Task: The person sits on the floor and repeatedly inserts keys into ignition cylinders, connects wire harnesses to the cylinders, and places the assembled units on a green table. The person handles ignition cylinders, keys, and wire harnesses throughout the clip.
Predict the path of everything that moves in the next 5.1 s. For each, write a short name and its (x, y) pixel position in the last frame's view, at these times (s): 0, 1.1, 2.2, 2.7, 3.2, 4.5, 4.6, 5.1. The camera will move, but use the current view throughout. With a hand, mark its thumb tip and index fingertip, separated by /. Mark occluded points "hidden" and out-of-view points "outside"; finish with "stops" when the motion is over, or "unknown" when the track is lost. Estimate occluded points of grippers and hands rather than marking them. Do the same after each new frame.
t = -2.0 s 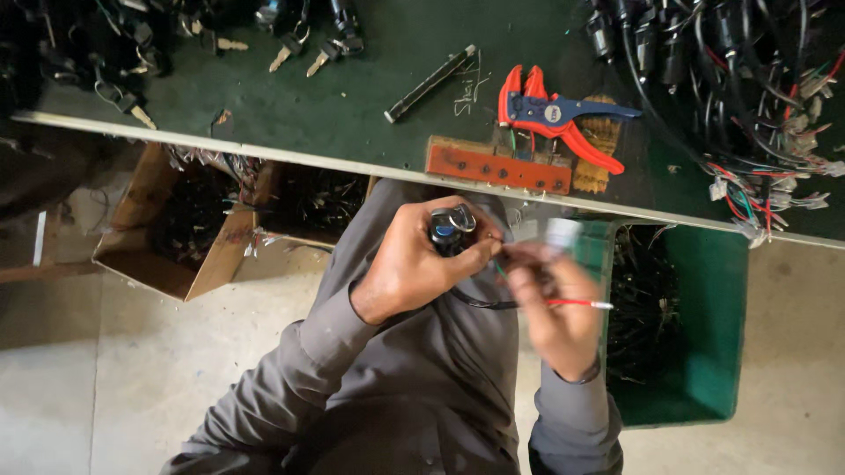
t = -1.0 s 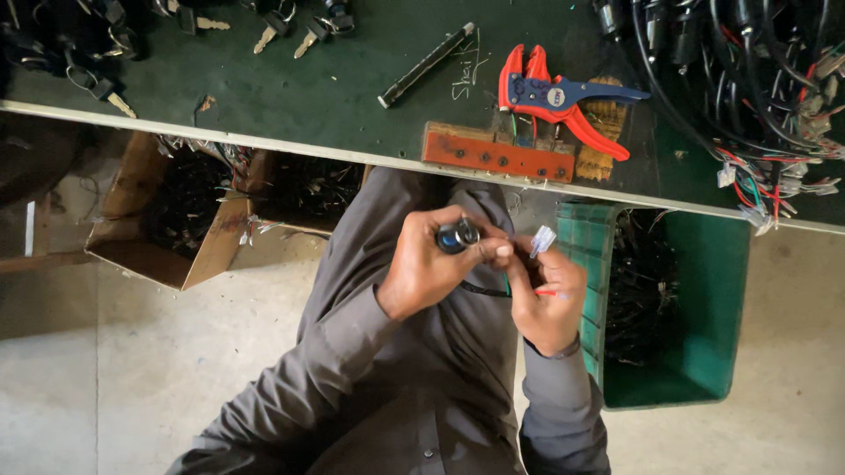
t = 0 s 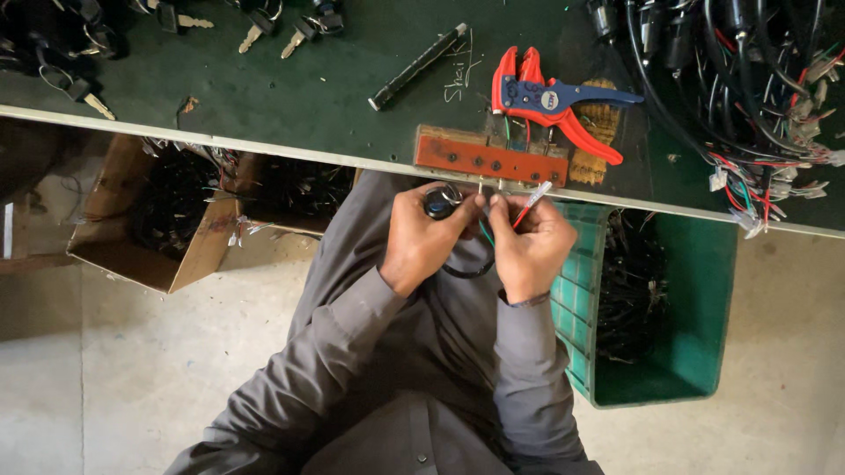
black ignition cylinder with keys and wire harness: (441, 205) (468, 206) (458, 201) stops
left hand: (479, 201)/(478, 205) (516, 201)/(515, 188) (496, 198)/(494, 208) (491, 200)/(487, 213) (492, 197)/(491, 206) stops
right hand: (498, 200)/(503, 201) (519, 210)/(521, 196) (524, 202)/(530, 209) (544, 206)/(528, 219) (535, 202)/(520, 219) stops

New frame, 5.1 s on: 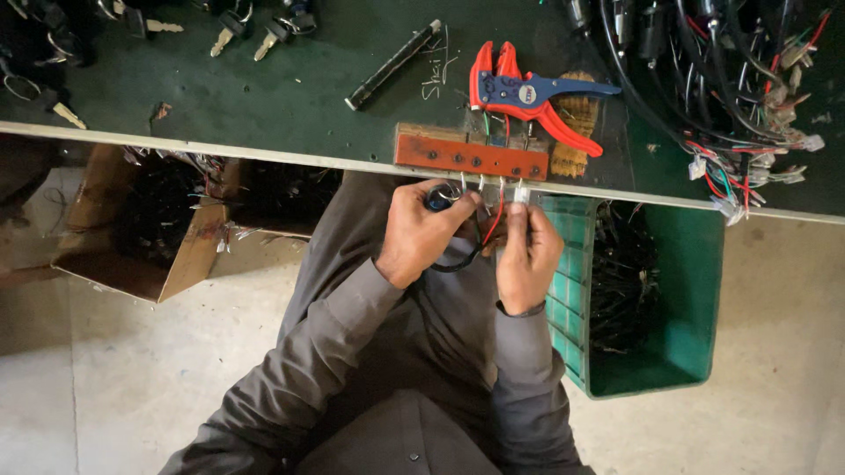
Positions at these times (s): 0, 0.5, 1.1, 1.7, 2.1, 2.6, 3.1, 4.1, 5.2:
black ignition cylinder with keys and wire harness: (438, 199) (437, 196) (431, 196) (427, 195) (495, 365) (483, 296) (480, 287) stops
left hand: (474, 194)/(473, 204) (476, 189)/(466, 207) (468, 187)/(463, 199) (465, 182)/(454, 191) (489, 388)/(522, 349) (470, 320)/(476, 292) (476, 310)/(478, 285) (476, 312)/(488, 283) (475, 309)/(485, 275)
right hand: (518, 199)/(500, 215) (520, 196)/(501, 208) (484, 202)/(486, 201) (475, 201)/(470, 198) (479, 195)/(473, 192) (511, 300)/(507, 292) (512, 295)/(509, 286) (511, 286)/(503, 286) (518, 276)/(511, 266)

